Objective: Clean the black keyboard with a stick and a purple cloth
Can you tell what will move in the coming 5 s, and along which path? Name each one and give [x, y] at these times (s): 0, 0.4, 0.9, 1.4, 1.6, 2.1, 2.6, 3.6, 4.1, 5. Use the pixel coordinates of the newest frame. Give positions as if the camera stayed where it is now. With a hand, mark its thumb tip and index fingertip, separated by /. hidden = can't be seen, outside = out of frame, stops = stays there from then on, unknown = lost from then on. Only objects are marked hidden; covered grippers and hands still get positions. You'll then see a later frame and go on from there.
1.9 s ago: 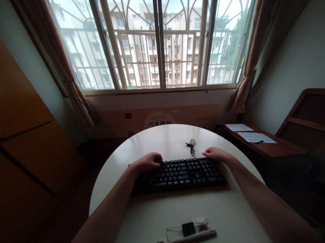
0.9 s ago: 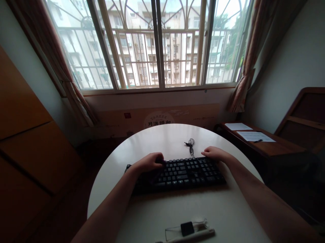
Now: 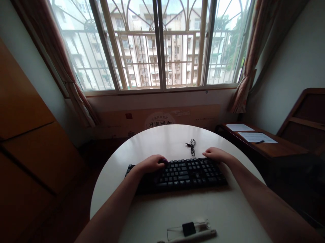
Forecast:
purple cloth: [156, 174] [157, 174] [157, 174] [158, 174] [157, 174] [160, 174] [160, 175] [157, 173] [159, 173] [163, 176]

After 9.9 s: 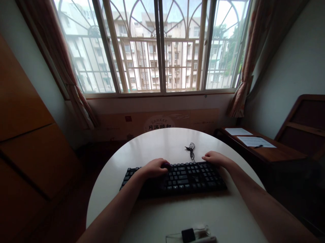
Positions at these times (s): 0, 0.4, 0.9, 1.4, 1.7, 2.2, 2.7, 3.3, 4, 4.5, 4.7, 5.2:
purple cloth: [161, 180] [161, 178] [160, 177] [158, 161] [169, 169] [182, 170] [197, 186] [182, 176] [181, 175] stops
left hand: [166, 171]/[171, 167] [165, 168]/[169, 166] [165, 167]/[167, 166] [163, 151]/[159, 151] [176, 158]/[173, 157] [176, 160]/[175, 156] [166, 164]/[166, 167] [170, 163]/[169, 167] [169, 161]/[168, 166] [168, 159]/[167, 165] stops
right hand: [201, 158]/[208, 164] [201, 159]/[208, 164] [201, 159]/[208, 164] [201, 149]/[202, 151] [186, 162]/[181, 145] [184, 165]/[181, 161] [191, 182]/[187, 181] [177, 169]/[175, 165] [177, 171]/[175, 167] [175, 169]/[174, 166] stops

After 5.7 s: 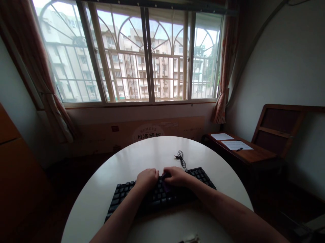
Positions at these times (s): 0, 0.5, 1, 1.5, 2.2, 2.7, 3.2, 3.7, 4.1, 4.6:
right hand: [166, 181]/[164, 176] [166, 181]/[164, 177] [166, 181]/[164, 177] [167, 181]/[165, 178] [167, 180]/[166, 178] [164, 180]/[166, 177] [167, 181]/[164, 177] [168, 181]/[164, 178] [168, 178]/[165, 176] [174, 177]/[173, 175]

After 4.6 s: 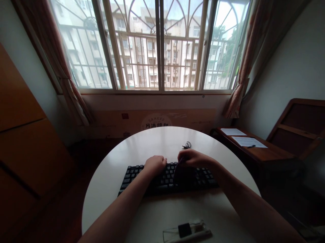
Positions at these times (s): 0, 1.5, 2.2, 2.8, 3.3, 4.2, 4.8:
right hand: [182, 165]/[180, 163] [177, 167]/[176, 168] stops

